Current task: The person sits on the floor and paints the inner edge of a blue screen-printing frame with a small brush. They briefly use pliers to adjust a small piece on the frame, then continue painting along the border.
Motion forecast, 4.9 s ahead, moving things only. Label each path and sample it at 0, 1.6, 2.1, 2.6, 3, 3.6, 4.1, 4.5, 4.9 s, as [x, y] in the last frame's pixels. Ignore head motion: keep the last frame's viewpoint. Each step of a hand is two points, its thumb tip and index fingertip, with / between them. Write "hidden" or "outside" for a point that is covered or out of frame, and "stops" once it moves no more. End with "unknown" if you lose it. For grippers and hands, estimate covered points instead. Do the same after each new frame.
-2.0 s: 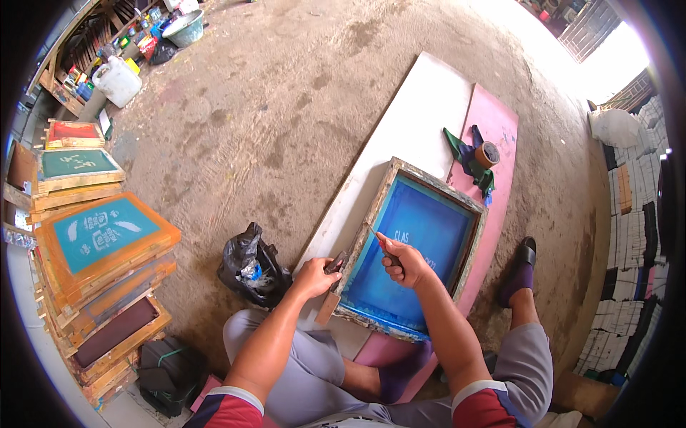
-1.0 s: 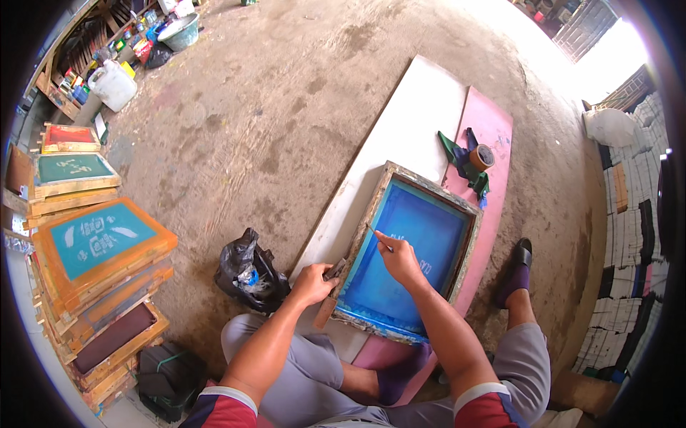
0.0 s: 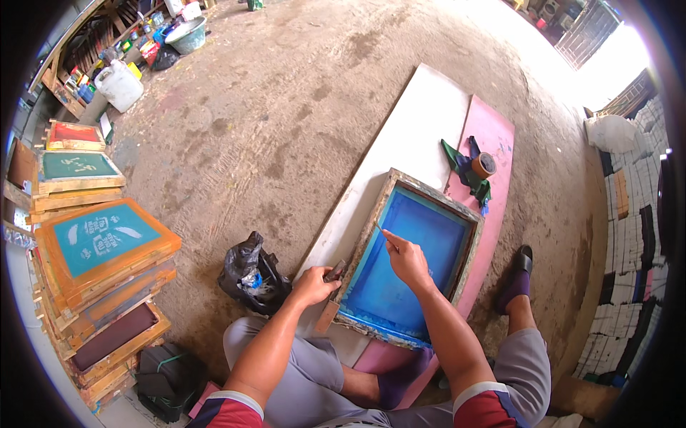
thin red-handled tool: [385, 233] [386, 234] [383, 231] [387, 235] [387, 234] [385, 224] [384, 226] [383, 226] [404, 243]
right hand: [389, 243]/[386, 231] [392, 244]/[389, 233] [388, 239]/[385, 229] [390, 238]/[384, 230] [392, 238]/[387, 229] [391, 234]/[385, 223] [388, 234]/[386, 221] [386, 226]/[379, 220] [401, 252]/[407, 240]

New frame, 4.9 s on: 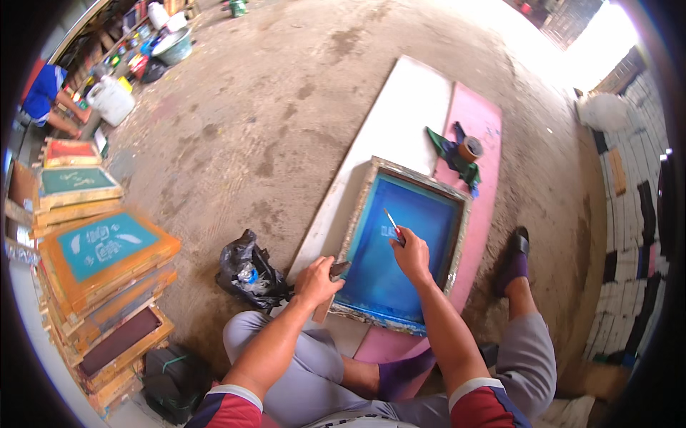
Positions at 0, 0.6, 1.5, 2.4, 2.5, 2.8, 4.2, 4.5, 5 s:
blue screen-printing frame: [402, 247] [398, 263] [400, 274] stops
thin red-handled tool: [397, 230] [437, 276] [392, 237] [381, 236] [383, 237] [381, 234] [384, 233] [383, 225] [382, 224]
left hand: [342, 281]/[332, 257] [333, 286]/[324, 270] [352, 274]/[342, 253] stops
right hand: [394, 240]/[399, 227] [439, 289]/[439, 279] [394, 251]/[395, 234] [385, 244]/[383, 233] [385, 244]/[383, 233] [385, 244]/[385, 231] [385, 237]/[384, 226] stops

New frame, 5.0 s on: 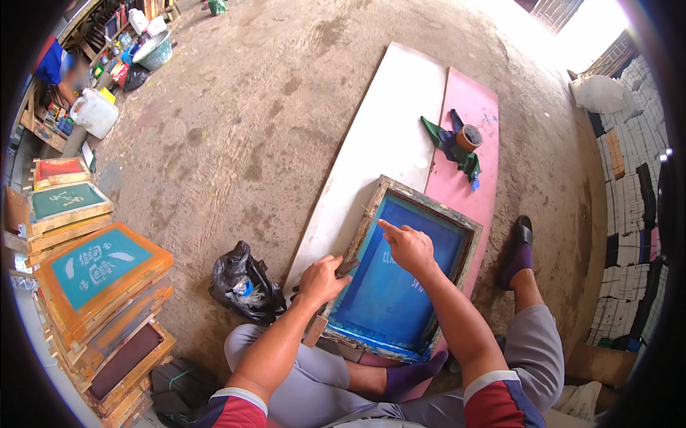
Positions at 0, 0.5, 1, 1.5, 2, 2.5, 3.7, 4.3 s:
thin red-handled tool: [381, 224] [384, 221] [380, 216] [387, 223] [387, 216] [384, 214] [388, 211] [391, 215]
right hand: [389, 236]/[382, 222] [391, 233]/[387, 222] [385, 223]/[379, 215] [391, 228]/[387, 217] [393, 225]/[390, 213] [392, 227]/[386, 214] [393, 223]/[391, 211] [392, 221]/[389, 211]

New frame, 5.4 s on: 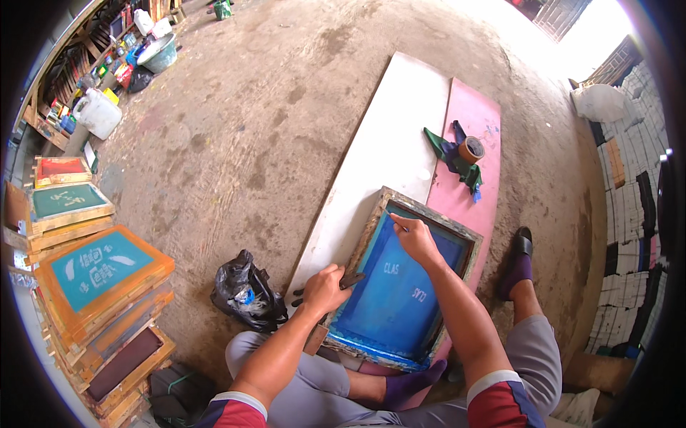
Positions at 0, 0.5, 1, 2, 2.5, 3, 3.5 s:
thin red-handled tool: [396, 220] [392, 222] [398, 210] stops

